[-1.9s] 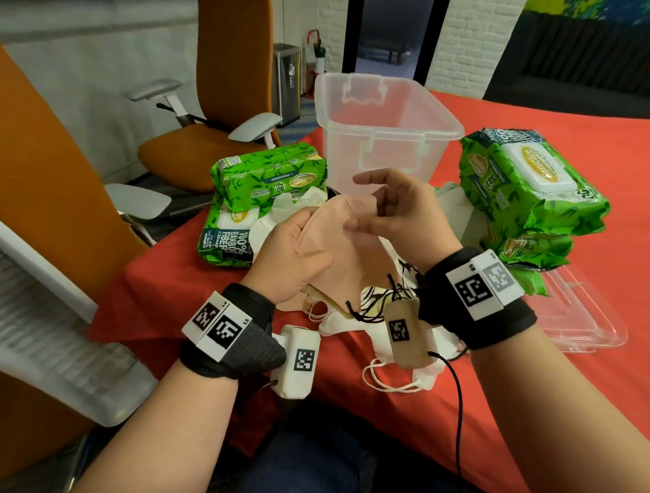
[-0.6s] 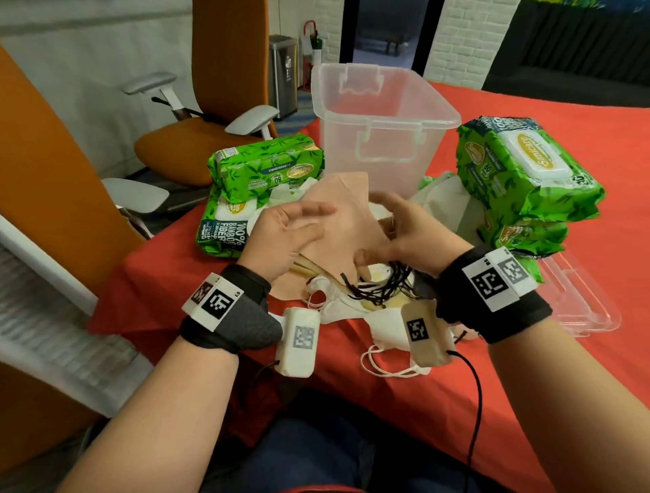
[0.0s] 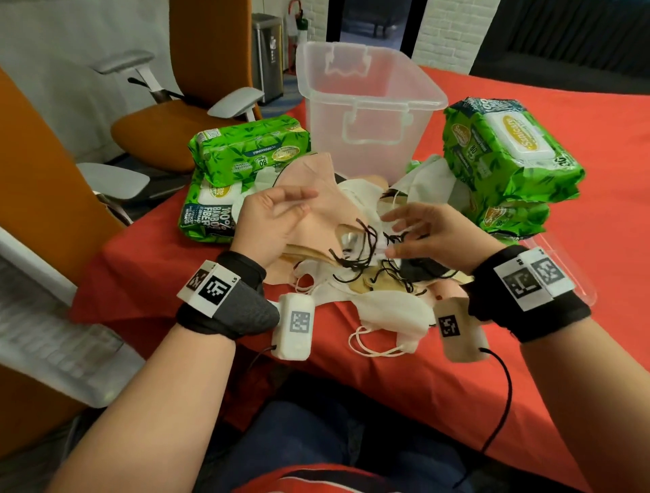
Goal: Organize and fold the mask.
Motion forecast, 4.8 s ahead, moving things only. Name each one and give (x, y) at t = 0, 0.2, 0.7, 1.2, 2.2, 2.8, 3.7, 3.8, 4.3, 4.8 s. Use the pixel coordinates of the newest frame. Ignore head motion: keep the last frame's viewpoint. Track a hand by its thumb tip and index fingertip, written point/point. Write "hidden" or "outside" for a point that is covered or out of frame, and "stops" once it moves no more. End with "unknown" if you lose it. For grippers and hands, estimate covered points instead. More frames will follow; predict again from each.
stack of folded face masks: (315, 208) (311, 204) (307, 219) (321, 236) (334, 236) (325, 242) (324, 242) (318, 231) (318, 246) (324, 248)
white face mask: (394, 313) (394, 313) (395, 294) (384, 176) (366, 67) (383, 142) (379, 162) (346, 192) (359, 218) (325, 188)
tan face mask: (378, 281) (378, 281) (387, 265) (398, 245) (360, 176) (325, 195) (326, 196) (305, 177) (319, 187) (319, 187)
left hand: (308, 205)/(316, 193) (307, 205)/(315, 188) (297, 217)/(307, 201) (333, 205)/(339, 218) (344, 185)/(346, 211) (327, 218)/(271, 145) (312, 204)/(323, 193) (312, 198)/(326, 193) (337, 221)/(336, 210) (326, 193)/(328, 211)
right hand: (382, 251)/(379, 219) (389, 325)/(367, 276) (388, 292)/(397, 287) (383, 170)/(405, 185) (373, 83)/(379, 82) (387, 141)/(390, 136) (347, 169)/(361, 172) (326, 172)/(329, 198) (343, 207)/(349, 189) (341, 230)/(330, 225)

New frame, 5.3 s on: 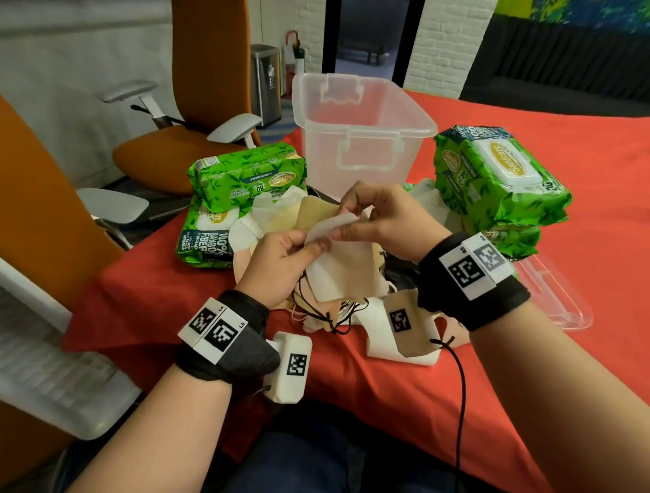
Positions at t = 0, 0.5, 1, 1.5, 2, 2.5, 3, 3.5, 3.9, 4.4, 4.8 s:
stack of folded face masks: (305, 254) (302, 256) (299, 259) (304, 265) (311, 242) (303, 225) (323, 238) (322, 224) (324, 221) (322, 238) (295, 212)
white face mask: (340, 259) (334, 245) (342, 241) (339, 253) (379, 199) (358, 242) (328, 228) (322, 217) (324, 216) (324, 236) (293, 210)
tan face mask: (315, 213) (296, 207) (301, 211) (321, 226) (341, 242) (348, 283) hidden hidden hidden hidden hidden
left hand: (325, 241)/(335, 238) (313, 232)/(321, 231) (326, 262)/(322, 223) (324, 259)/(311, 199) (311, 240)/(314, 224) (295, 231)/(305, 206) (319, 231)/(322, 201) (290, 212)/(270, 184) (298, 214)/(276, 187) (315, 233)/(322, 214) (283, 216)/(284, 205)
right hand: (326, 233)/(341, 222) (342, 219)/(351, 208) (342, 225)/(323, 172) (325, 224)/(332, 211) (393, 173)/(387, 164) (355, 219)/(348, 216) (325, 208)/(341, 189) (325, 192)/(329, 181) (324, 210)/(370, 157) (326, 257)/(341, 186) (359, 232)/(365, 195)

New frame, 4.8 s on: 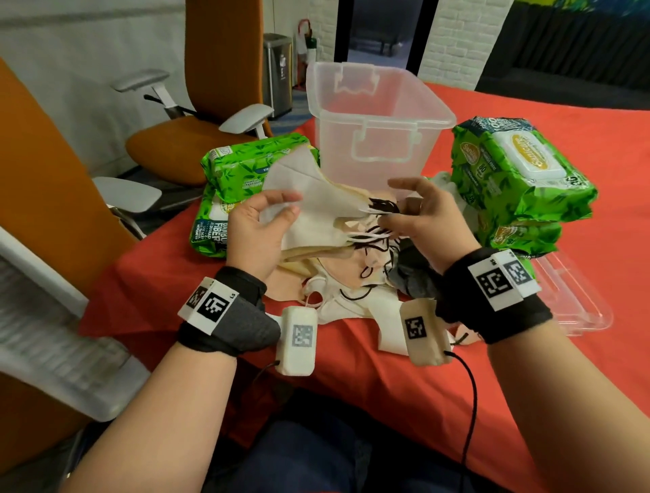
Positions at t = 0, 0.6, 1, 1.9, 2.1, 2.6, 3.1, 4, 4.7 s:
stack of folded face masks: (310, 203) (296, 209) (265, 211) (257, 220) (260, 221) (278, 228) (308, 228) (298, 215) (290, 205)
white face mask: (308, 201) (294, 206) (265, 209) (257, 218) (260, 219) (278, 226) hidden hidden hidden
pink face mask with black loops: (350, 266) (350, 266) (350, 266) (340, 213) (342, 214) (355, 143) (342, 169) (361, 173) (334, 197)
left hand: (297, 207)/(299, 195) (291, 208)/(290, 196) (254, 209)/(258, 191) (246, 217)/(249, 200) (249, 219)/(253, 201) (268, 218)/(275, 206) (336, 215)/(331, 218) (296, 213)/(306, 199) (295, 214)/(295, 191)
right hand: (374, 224)/(380, 187) (357, 228)/(359, 203) (346, 244)/(335, 222) (368, 216)/(363, 217) (372, 220)/(370, 226) (385, 169)/(390, 148) (357, 200)/(361, 187) (374, 178)/(368, 169) (342, 197)/(326, 190)

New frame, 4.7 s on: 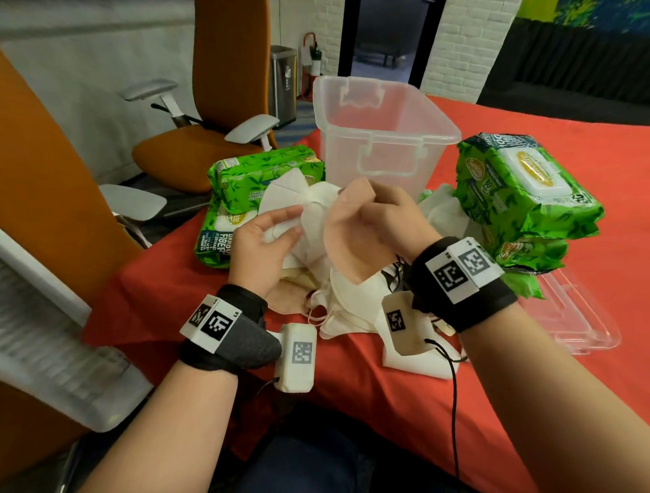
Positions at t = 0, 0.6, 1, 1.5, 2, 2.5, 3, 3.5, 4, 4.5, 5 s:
stack of folded face masks: (297, 219) (291, 214) (298, 214) (295, 213) (291, 215) (288, 215) (285, 212) (284, 214) (286, 228) (301, 238) (310, 238)
pink face mask with black loops: (355, 232) (342, 219) (331, 230) (339, 227) (332, 231) (326, 232) (328, 226) (323, 231) (327, 238) (306, 236) (312, 238)
left hand: (301, 227)/(302, 205) (293, 205)/(298, 200) (311, 231)/(305, 208) (312, 228)/(306, 201) (302, 221)/(301, 206) (298, 219)/(295, 202) (301, 222)/(295, 203) (293, 220)/(296, 213) (283, 202)/(305, 216) (294, 230)/(298, 220) (315, 231)/(294, 181)
right hand: (349, 212)/(333, 205) (356, 213)/(347, 206) (330, 214)/(337, 207) (332, 205)/(344, 198) (330, 205)/(341, 197) (339, 213)/(328, 185) (343, 184)/(332, 175) (332, 225)/(353, 189) (339, 217)/(350, 161) (324, 236)/(340, 195) (337, 230)/(342, 207)

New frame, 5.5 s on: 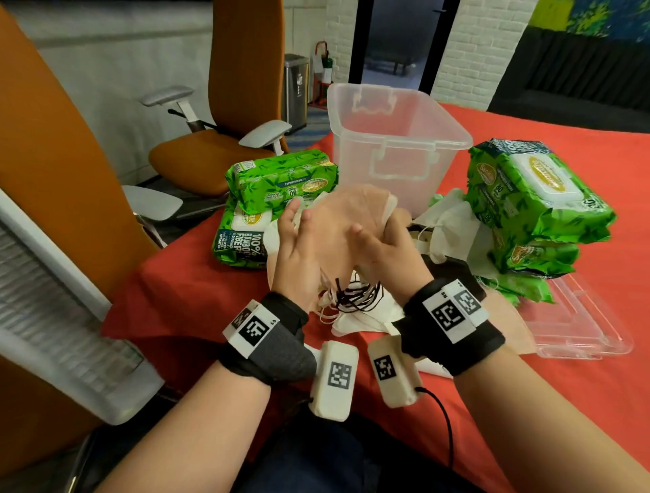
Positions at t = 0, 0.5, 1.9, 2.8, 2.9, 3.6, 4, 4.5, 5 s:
stack of folded face masks: (343, 226) (356, 245) (332, 255) (324, 255) (324, 253) (327, 235) (325, 247) (327, 263) (331, 269)
pink face mask with black loops: (345, 222) (356, 243) hidden hidden hidden (335, 206) hidden hidden hidden
white face mask: (454, 226) (454, 226) (347, 225) (369, 252) (369, 252) (364, 251) (372, 249) (366, 267) (365, 264)
left hand: (304, 208)/(299, 195) (352, 259)/(358, 223) (327, 225)/(330, 219) (366, 253)/(359, 236) (359, 253)/(356, 234) (340, 248)/(340, 223) (362, 250)/(354, 234) (352, 264)/(329, 205) (347, 259)/(338, 212)
right hand: (354, 225)/(361, 209) (382, 237)/(383, 221) (354, 247)/(332, 229) (342, 200)/(350, 205) (341, 201)/(349, 206) (352, 232)/(368, 226) (347, 222)/(346, 214) (335, 246)/(334, 211) (338, 248)/(345, 222)

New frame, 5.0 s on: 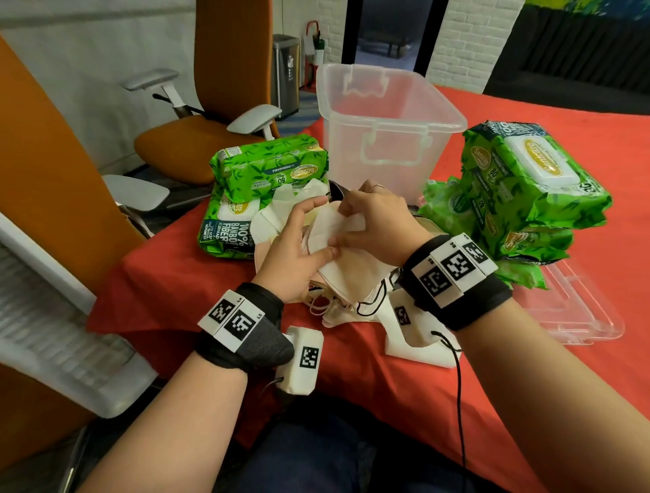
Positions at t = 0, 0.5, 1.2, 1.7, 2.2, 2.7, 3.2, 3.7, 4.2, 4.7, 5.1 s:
stack of folded face masks: (320, 259) (320, 248) (332, 231) (333, 224) (304, 209) (249, 216) (218, 221) (256, 224) (284, 218) (290, 217) (292, 212)
white face mask: (350, 256) (360, 212) (338, 226) (335, 222) (304, 206) (248, 214) (218, 219) (256, 222) hidden hidden hidden
tan face mask with black loops: hidden hidden hidden hidden hidden (316, 230) (301, 236) (320, 180) (310, 224) (303, 216) (300, 215)
tan face mask with black loops: hidden hidden hidden hidden hidden hidden hidden (330, 184) (323, 226) (368, 203) (334, 217)
left hand: (337, 249)/(327, 199) (323, 212)/(330, 204) (310, 212)/(318, 176) (324, 229)/(293, 181) (292, 219)/(295, 197) (243, 216)/(239, 202) (209, 221)/(205, 210) (247, 224)/(252, 209) (300, 204)/(310, 206) (295, 226)/(263, 169) (289, 205)/(303, 201)
right hand: (327, 238)/(335, 210) (361, 194)/(373, 185) (345, 210)/(342, 212) (339, 259)/(342, 198) (355, 231)/(351, 203) (323, 226)/(329, 206) (315, 227)/(306, 212) (330, 160)/(336, 161) (302, 209)/(306, 230) (364, 180)/(358, 144) (337, 199)/(337, 212)

